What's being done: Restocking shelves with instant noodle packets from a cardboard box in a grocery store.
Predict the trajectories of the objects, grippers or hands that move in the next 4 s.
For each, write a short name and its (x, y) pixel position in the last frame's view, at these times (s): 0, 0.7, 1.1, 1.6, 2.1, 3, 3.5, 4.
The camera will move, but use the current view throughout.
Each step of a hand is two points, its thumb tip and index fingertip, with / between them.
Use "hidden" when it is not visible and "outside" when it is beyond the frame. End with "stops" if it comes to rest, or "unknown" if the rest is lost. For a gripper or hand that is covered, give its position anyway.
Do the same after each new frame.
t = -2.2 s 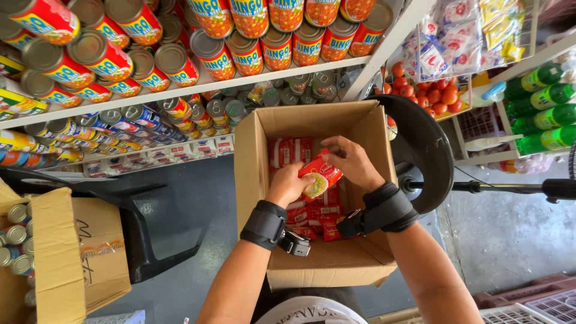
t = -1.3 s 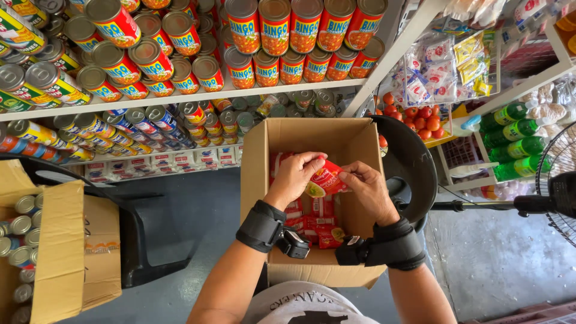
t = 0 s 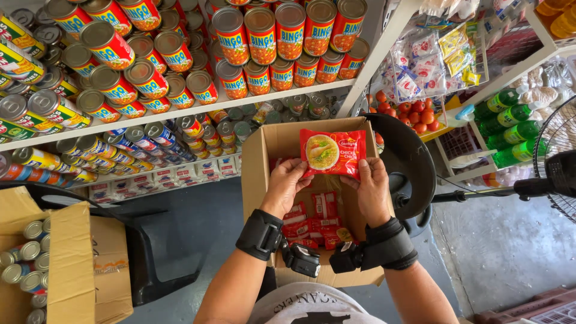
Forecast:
red chicken noodle packet: (333, 153) (328, 152) (325, 161) (327, 183) (331, 148) (330, 147) (330, 147) (326, 153)
left hand: (302, 163)/(305, 163) (293, 158)/(298, 158) (294, 154)/(299, 156) (305, 158)/(309, 157) (308, 159)/(313, 151) (298, 151)/(303, 148) (294, 150)/(300, 150) (304, 152)/(308, 143)
right hand: (365, 160)/(360, 161) (357, 162)/(356, 163) (365, 165)/(367, 156) (335, 180)/(333, 167) (359, 152)/(352, 143) (364, 156)/(361, 157) (367, 156)/(362, 157) (370, 147)/(362, 144)

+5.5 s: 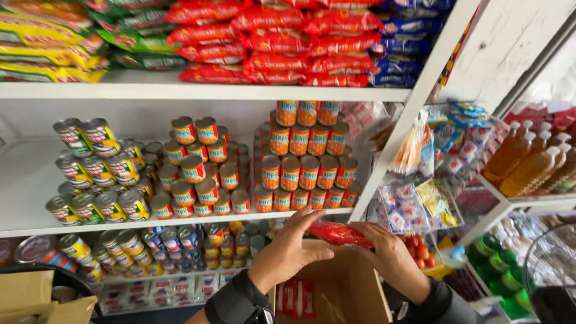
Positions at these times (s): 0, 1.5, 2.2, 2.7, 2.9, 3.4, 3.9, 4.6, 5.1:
red chicken noodle packet: (339, 234) outside outside outside outside hidden hidden hidden hidden
left hand: (327, 249)/(318, 211) outside outside outside outside (338, 118)/(345, 91) (337, 239)/(339, 229) (302, 306)/(300, 299) (291, 300)/(289, 306)
right hand: (356, 248)/(352, 225) outside outside outside outside (366, 78)/(360, 52) (346, 231)/(346, 228) (322, 302)/(320, 298) (321, 311)/(317, 304)

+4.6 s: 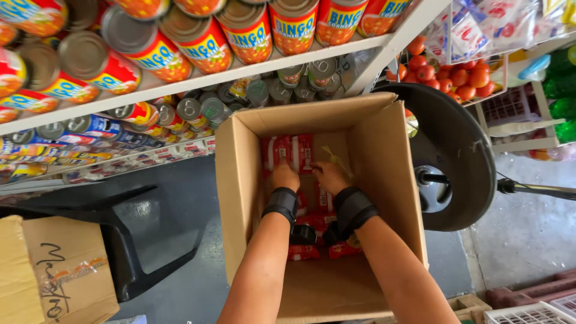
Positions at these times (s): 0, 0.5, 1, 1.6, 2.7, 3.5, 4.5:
red chicken noodle packet: (281, 151) (281, 153) (292, 160) (327, 173) (324, 197) (323, 206) (325, 218)
left hand: (290, 171)/(287, 163) (277, 162)/(275, 165) (292, 169)/(287, 166) (305, 174)/(310, 178) (279, 180)/(294, 172) (272, 177)/(286, 171) (300, 200)/(303, 194)
right hand: (313, 170)/(311, 164) (313, 176)/(308, 166) (322, 179)/(318, 167) (351, 158)/(349, 144) (374, 180)/(360, 175) (381, 187)/(369, 181) (340, 222)/(335, 194)

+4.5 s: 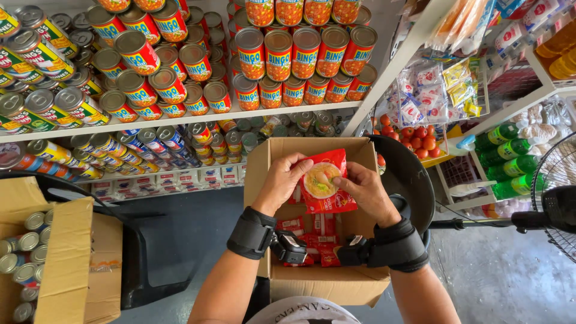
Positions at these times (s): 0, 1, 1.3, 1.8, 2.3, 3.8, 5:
red chicken noodle packet: (326, 182) (316, 159) (314, 126) outside outside hidden hidden
left hand: (313, 164)/(314, 166) (302, 166)/(298, 153) (291, 135)/(292, 113) outside outside unknown
right hand: (335, 182)/(332, 171) (336, 160)/(330, 146) (335, 129)/(329, 111) outside outside unknown

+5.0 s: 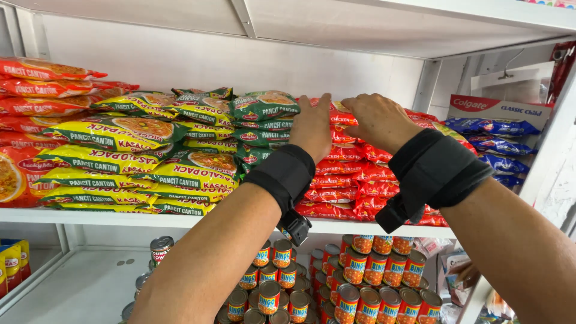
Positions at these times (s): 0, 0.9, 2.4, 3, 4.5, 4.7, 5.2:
left hand: (320, 132)/(325, 93) (399, 201)/(407, 164) outside outside outside outside outside
right hand: (349, 130)/(345, 104) (403, 183)/(407, 166) outside outside outside outside outside

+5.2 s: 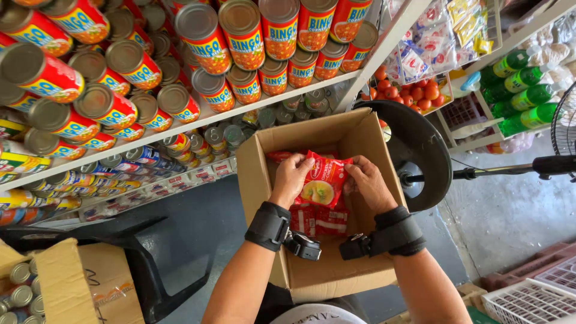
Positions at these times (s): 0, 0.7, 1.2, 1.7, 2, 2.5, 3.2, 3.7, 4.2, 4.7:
red chicken noodle packet: (322, 181) (306, 207) (307, 210) (309, 193) (303, 205) (304, 203) (286, 202) (291, 193) (280, 218) (298, 198)
left hand: (312, 160)/(309, 161) (295, 171)/(295, 170) (305, 190)/(297, 176) (275, 169)/(278, 166) (279, 170)/(284, 168) (275, 165)/(280, 162) (260, 173)/(258, 172) (251, 166)/(269, 164) (284, 183)/(284, 172) (287, 192)/(284, 173)
right hand: (349, 165)/(344, 169) (343, 174)/(337, 176) (336, 176)/(330, 175) (352, 168)/(347, 166) (348, 167)/(339, 164) (352, 163)/(348, 163) (346, 170)/(340, 173) (354, 167)/(349, 169) (337, 178)/(328, 158) (342, 164)/(341, 165)

